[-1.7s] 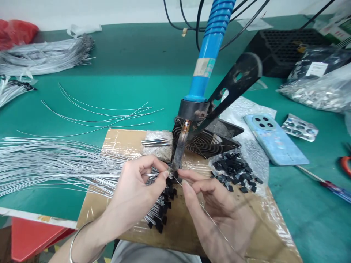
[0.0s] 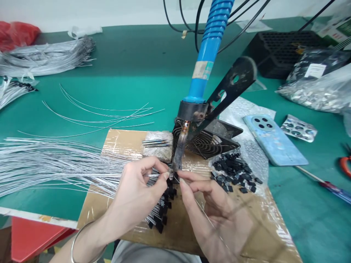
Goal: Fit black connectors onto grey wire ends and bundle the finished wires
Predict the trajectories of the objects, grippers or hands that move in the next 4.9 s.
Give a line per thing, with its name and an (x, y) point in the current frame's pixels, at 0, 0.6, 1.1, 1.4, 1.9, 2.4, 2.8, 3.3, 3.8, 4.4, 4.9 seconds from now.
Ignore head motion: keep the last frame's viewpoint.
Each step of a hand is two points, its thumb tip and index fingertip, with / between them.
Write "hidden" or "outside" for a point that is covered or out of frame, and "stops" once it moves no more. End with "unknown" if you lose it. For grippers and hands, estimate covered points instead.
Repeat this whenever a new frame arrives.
thin silver solder wire: (209, 220) (208, 221) (208, 221) (208, 221) (208, 222) (213, 214) (208, 218) (208, 220) (274, 212) (256, 203) (252, 202)
grey wire pair with black connector: (101, 175) (101, 175) (101, 176) (101, 176) (101, 176) (100, 176) (101, 181) (103, 185) hidden hidden hidden
grey wire pair: (102, 127) (102, 127) (102, 127) (102, 127) (102, 127) (102, 127) (102, 127) (102, 127) (102, 127) (93, 123) (86, 123)
left hand: (170, 175)/(169, 181) (169, 174)/(169, 180) (169, 175)/(169, 181) (170, 175)/(168, 182) (169, 176)/(169, 181) (168, 177)/(166, 183) (161, 182)/(159, 189) (161, 188)/(162, 196) (127, 136)/(130, 134) (126, 119)/(128, 121) (117, 105)/(118, 107)
right hand: (181, 187)/(185, 194) (181, 186)/(184, 193) (180, 187)/(182, 192) (181, 186)/(182, 192) (179, 188)/(182, 190) (192, 182)/(194, 185) (220, 183)/(189, 191) (182, 190)/(173, 199) (291, 200)/(253, 207) (265, 190)/(244, 195) (254, 189)/(241, 198)

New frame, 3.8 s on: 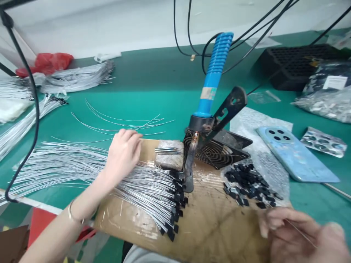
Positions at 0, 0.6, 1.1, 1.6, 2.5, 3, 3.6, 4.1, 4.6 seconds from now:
thin silver solder wire: (299, 231) (277, 219) (272, 217) (262, 219) (214, 237) (229, 213) (213, 221) (213, 218) (215, 220)
grey wire pair: (112, 135) (113, 131) (108, 130) (109, 150) (117, 185) (120, 191) (122, 191) stops
left hand: (142, 142)/(145, 141) (141, 127)/(142, 129) (134, 116)/(135, 117) (128, 154)/(123, 159) (169, 207)/(174, 206) (181, 200)/(173, 209) (181, 199)/(174, 208) (180, 203)/(172, 214) (178, 200)/(175, 212)
right hand: (317, 218)/(274, 224) (285, 205)/(263, 210) (273, 203)/(260, 213) (246, 208)/(241, 215) (184, 208)/(185, 223) (247, 202)/(204, 197) (188, 207)/(183, 206) (190, 207)/(184, 211) (192, 205)/(186, 210)

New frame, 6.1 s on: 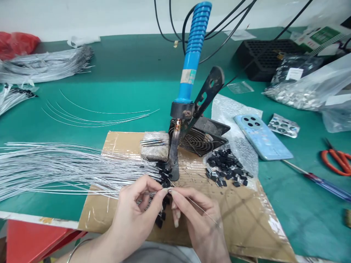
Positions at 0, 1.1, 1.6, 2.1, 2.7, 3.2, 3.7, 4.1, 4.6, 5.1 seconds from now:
thin silver solder wire: (196, 205) (198, 208) (259, 219) (264, 219) (211, 205) (207, 206) (208, 212) (209, 215) (205, 214) (206, 209)
grey wire pair: (101, 191) (100, 191) (98, 190) (98, 188) (101, 183) (103, 182) (103, 182) (103, 179) (103, 176) (104, 174)
small black connector: hidden hidden (222, 182) (222, 182) (175, 184) (174, 185) (175, 185) (172, 178) (171, 175) (172, 172)
left hand: (163, 190)/(161, 201) (164, 188)/(162, 199) (161, 185)/(162, 189) (160, 185)/(161, 192) (163, 184)/(163, 191) (169, 185)/(169, 195) (169, 183)/(168, 192) (166, 177)/(165, 185) (166, 174)/(164, 181) (165, 173)/(164, 179)
right hand: (174, 195)/(169, 195) (173, 193)/(168, 192) (227, 184)/(227, 183) (224, 186)/(229, 183) (177, 181)/(177, 184) (175, 181)/(174, 185) (196, 182)/(178, 175) (194, 188)/(197, 207) (185, 190)/(187, 203) (179, 187)/(186, 196)

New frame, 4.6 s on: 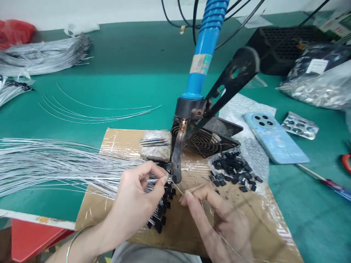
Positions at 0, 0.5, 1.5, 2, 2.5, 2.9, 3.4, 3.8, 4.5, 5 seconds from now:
thin silver solder wire: (210, 224) (211, 218) (215, 216) (216, 217) (216, 217) (215, 217) (215, 218) (214, 218) (213, 218) (209, 220)
small black connector: (172, 178) (173, 175) stops
right hand: (187, 195)/(189, 210) (181, 191)/(188, 202) (185, 185)/(192, 199) (184, 187)/(192, 201) (182, 188)/(189, 198) (181, 188)/(188, 199) (181, 188)/(188, 199) (180, 186)/(187, 198) (180, 188)/(187, 199) (178, 188)/(184, 198)

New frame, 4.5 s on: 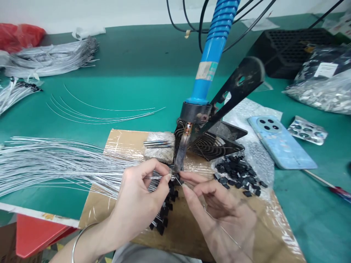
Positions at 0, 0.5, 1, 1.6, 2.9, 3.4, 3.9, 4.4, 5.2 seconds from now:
thin silver solder wire: (216, 221) (212, 223) (211, 224) (210, 225) (210, 225) (210, 225) (211, 223) stops
right hand: (183, 190)/(190, 201) (182, 190)/(187, 200) (182, 192)/(187, 203) (180, 191)/(185, 201) (181, 190)/(183, 198) stops

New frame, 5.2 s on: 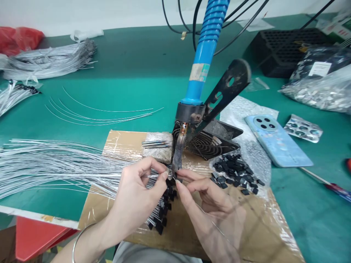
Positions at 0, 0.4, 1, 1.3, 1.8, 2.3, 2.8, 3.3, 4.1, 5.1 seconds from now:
thin silver solder wire: (211, 221) (211, 221) (253, 200) (286, 205) (267, 207) (260, 206) (260, 206) (240, 214) (202, 219) (203, 215)
grey wire pair: (101, 175) (101, 176) (96, 177) (78, 168) hidden hidden hidden hidden hidden hidden
small black connector: (174, 175) (174, 174) (167, 182) hidden hidden hidden hidden hidden hidden hidden
grey wire pair: hidden (98, 121) (98, 121) (98, 121) (100, 121) (98, 123) (93, 122) (78, 161) (93, 185) (99, 189)
left hand: (166, 174)/(165, 180) (167, 173)/(165, 179) (157, 179)/(159, 187) (138, 163)/(143, 163) (130, 118)/(129, 119) (127, 120)/(127, 121) (119, 111)/(123, 108) (121, 174)/(116, 180) (140, 195)/(132, 207) (169, 198)/(166, 204)
right hand: (178, 186)/(181, 196) (178, 186)/(181, 197) (266, 187)/(238, 190) (312, 200)/(269, 191) (283, 195)/(257, 196) (273, 196)/(252, 196) (263, 192)/(253, 195) (223, 199)/(219, 204) (170, 203)/(174, 216) (180, 198)/(172, 196)

